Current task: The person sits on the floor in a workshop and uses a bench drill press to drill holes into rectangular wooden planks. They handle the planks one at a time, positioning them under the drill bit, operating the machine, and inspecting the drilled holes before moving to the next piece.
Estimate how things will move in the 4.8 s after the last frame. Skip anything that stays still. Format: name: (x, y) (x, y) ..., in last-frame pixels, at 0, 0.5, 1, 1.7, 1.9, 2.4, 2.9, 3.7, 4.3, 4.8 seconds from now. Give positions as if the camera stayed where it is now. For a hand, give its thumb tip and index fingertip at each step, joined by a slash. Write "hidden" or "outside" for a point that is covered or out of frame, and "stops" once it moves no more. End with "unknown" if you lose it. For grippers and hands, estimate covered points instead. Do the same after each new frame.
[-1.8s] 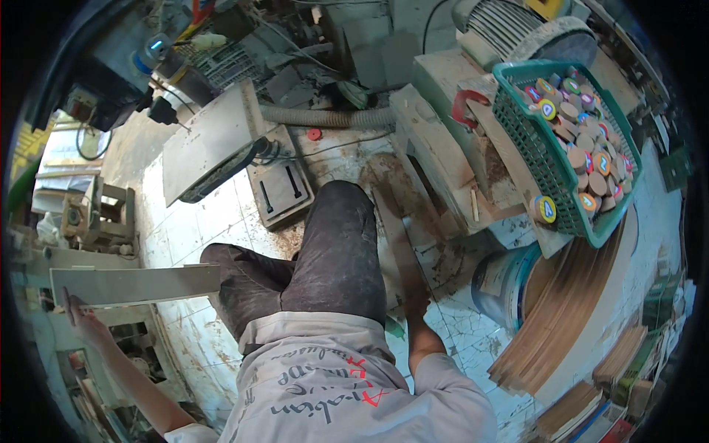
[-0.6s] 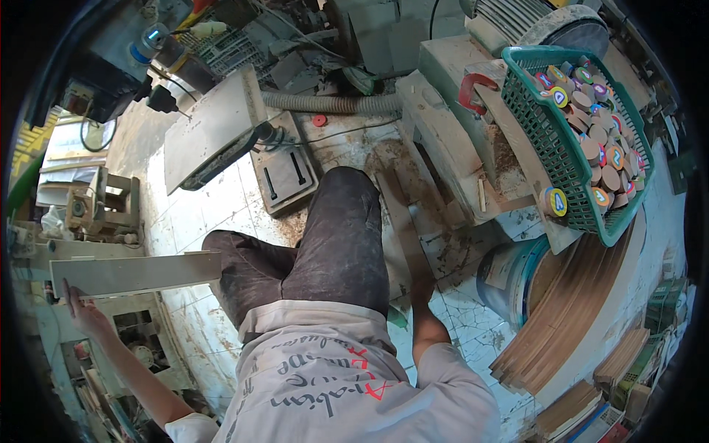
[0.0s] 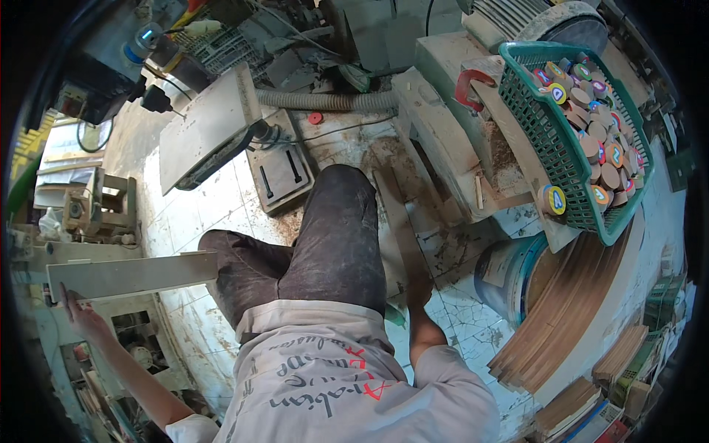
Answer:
wooden drilling template with raised edge strips: (132, 276) (133, 279) (132, 277) (138, 266) (142, 263) (152, 256) (150, 250) (152, 255) (170, 250) (163, 242)
rectangular wooden plank: (401, 229) (404, 229) (404, 232) (402, 223) (399, 251) (399, 251) (399, 251) hidden hidden hidden
rectangular wooden plank: (600, 318) (600, 318) (600, 318) (600, 318) (600, 318) (607, 302) (647, 317) (476, 120) (378, 166) (191, 186)
left hand: (68, 295)/(60, 284) (69, 299)/(63, 289) (68, 296)/(60, 285) (76, 279)/(64, 280) unknown
right hand: (411, 284)/(424, 273) (413, 283)/(425, 274) (413, 280)/(425, 271) (407, 265)/(415, 256) (400, 267)/(410, 249) (578, 316)/(603, 316) (620, 354)/(630, 325) (466, 229)/(451, 195) (430, 244)/(354, 202) (260, 267)/(250, 220)

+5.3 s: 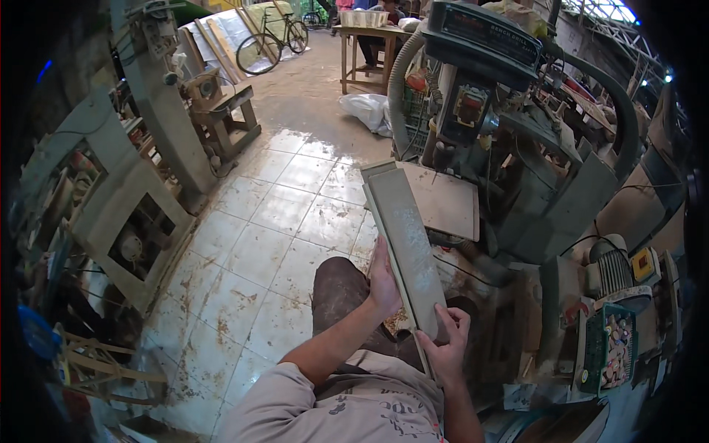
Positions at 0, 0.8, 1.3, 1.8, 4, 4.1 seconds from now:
wooden drilling template with raised edge strips: (393, 257) (395, 261) (394, 261) (377, 255) (371, 295) (369, 294)
rectangular wooden plank: (413, 257) (409, 260) (406, 260) (382, 251) (379, 286) (378, 284)
left hand: (377, 238)/(412, 234) (377, 241)/(420, 239) (373, 241)/(420, 242) (346, 246)/(402, 239) (324, 230)/(343, 228) (323, 229)/(343, 226)
right hand: (418, 337)/(438, 307) (410, 336)/(430, 306) (404, 333)/(425, 305) (390, 341)/(411, 315) (451, 341)/(458, 321) (452, 340)/(459, 321)

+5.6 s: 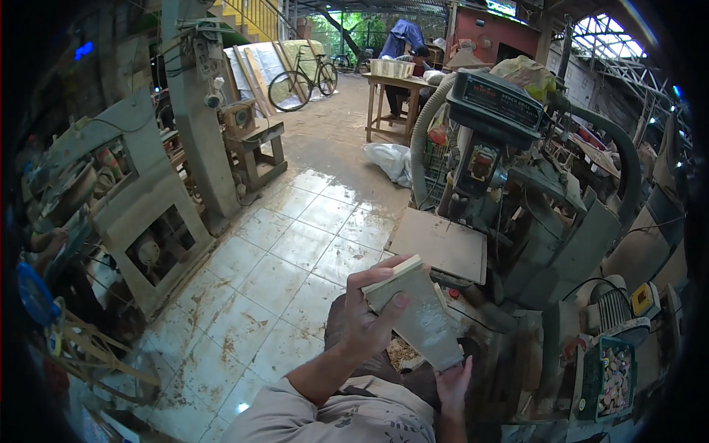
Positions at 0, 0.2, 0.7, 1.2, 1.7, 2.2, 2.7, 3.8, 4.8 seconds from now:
wooden drilling template with raised edge strips: (421, 311) (421, 315) (384, 302) (370, 308) (377, 313) (397, 271) (468, 288) (491, 337) (381, 266)
rectangular wooden plank: (419, 321) (416, 325) (380, 310) (367, 314) (374, 321) (391, 275) (477, 290) (494, 340) (382, 274)
left hand: (404, 297)/(383, 267) (411, 300)/(394, 275) (283, 247)/(300, 231) (281, 247)/(300, 251) (299, 245)/(300, 253) (388, 281)/(390, 253) (456, 331)/(458, 294) (454, 383)/(470, 349) (330, 285)/(362, 276)
right hand: (472, 357)/(455, 349) (459, 357)/(440, 350) (497, 363)/(485, 355) (490, 368)/(480, 354) (419, 364)/(435, 337) (440, 345)/(444, 331) (468, 334)/(465, 319) (491, 342)/(485, 336) (490, 286)/(489, 280)

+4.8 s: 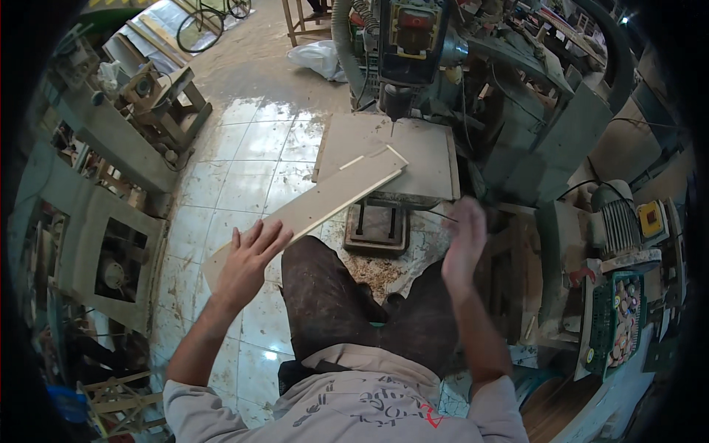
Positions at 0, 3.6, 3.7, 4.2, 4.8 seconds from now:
wooden drilling template with raised edge strips: (310, 210) (315, 184) stops
rectangular wooden plank: (315, 220) (319, 193) stops
drill press feed lever with black grip: hidden (569, 45) (573, 67) (534, 138) (552, 32)
left hand: (256, 257)/(288, 233) (262, 228)/(291, 207) unknown
right hand: (466, 209)/(465, 198) (590, 36)/(574, 23) (594, 57)/(572, 42) (566, 149)/(545, 152) (572, 20)/(562, 22)

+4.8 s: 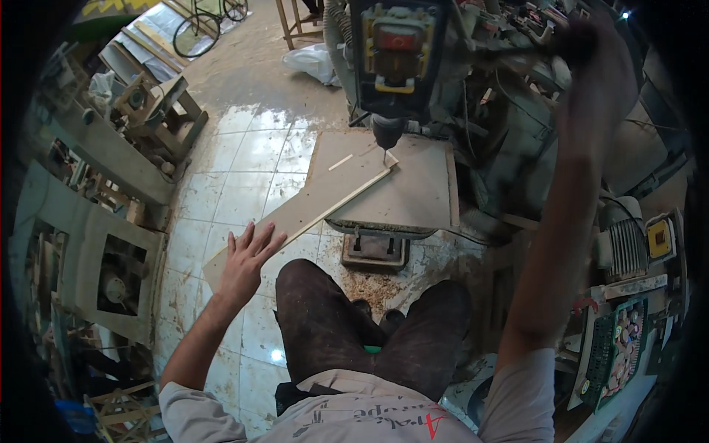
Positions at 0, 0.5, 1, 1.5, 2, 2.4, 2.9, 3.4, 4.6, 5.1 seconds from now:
wooden drilling template with raised edge strips: (306, 207) (322, 219) (346, 237) (395, 195) (385, 173) (383, 176) (381, 174) (382, 175) (396, 174) (379, 172)
rectangular wooden plank: (310, 216) (326, 225) (349, 240) (392, 202) (384, 185) (383, 188) (382, 186) (383, 187) (395, 185) (380, 180)
drill press feed lever with black grip: (574, 44) hidden hidden hidden hidden (555, 6) (569, 1) (579, 18) (577, 55) (542, 182)
left hand: (250, 259)/(281, 235) (285, 288)/(306, 253) (351, 288)/(343, 254) (360, 201)/(358, 176) (368, 188)/(362, 159) (370, 191)/(360, 168) (373, 190)/(361, 167) (372, 190)/(361, 167) (362, 189)/(357, 166) (351, 184)/(346, 159)
right hand: (599, 31)/(585, 31) (316, 326)/(325, 289) (354, 347)/(350, 341) (486, 240)/(478, 239) (487, 169)/(483, 166) outside outside (597, 2)/outside (601, 49)/(587, 36) (536, 184)/(522, 178)

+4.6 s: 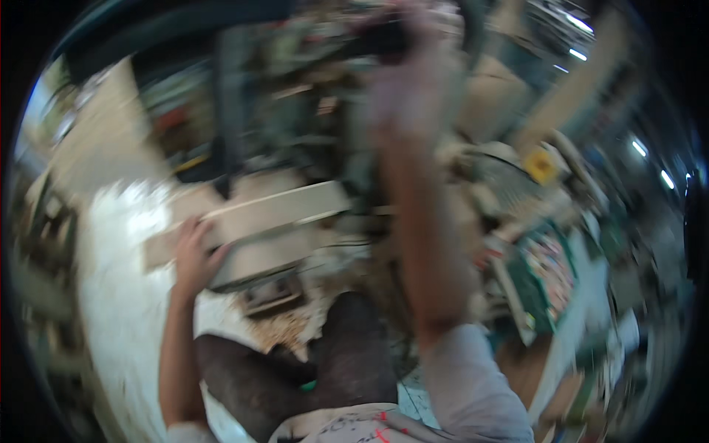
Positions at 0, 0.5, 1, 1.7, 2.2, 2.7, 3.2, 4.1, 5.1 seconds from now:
wooden drilling template with raised edge strips: (249, 219) (235, 222) (234, 223) (238, 218) (245, 207) stops
rectangular wooden plank: (251, 230) (238, 229) (238, 230) (243, 230) (249, 218) stops
drill press feed lever with black grip: (388, 39) (376, 185) (396, 55) outside outside outside outside (411, 53) hidden
left hand: (223, 247)/(211, 226) (213, 244)/(201, 221) (214, 245)/(201, 221) (225, 240)/(214, 219) (233, 228)/(224, 210) stops
right hand: (417, 21)/(399, 14) (367, 191)/(350, 191) (388, 27)/(360, 54) outside outside outside outside (449, 23)/(417, 29) unknown

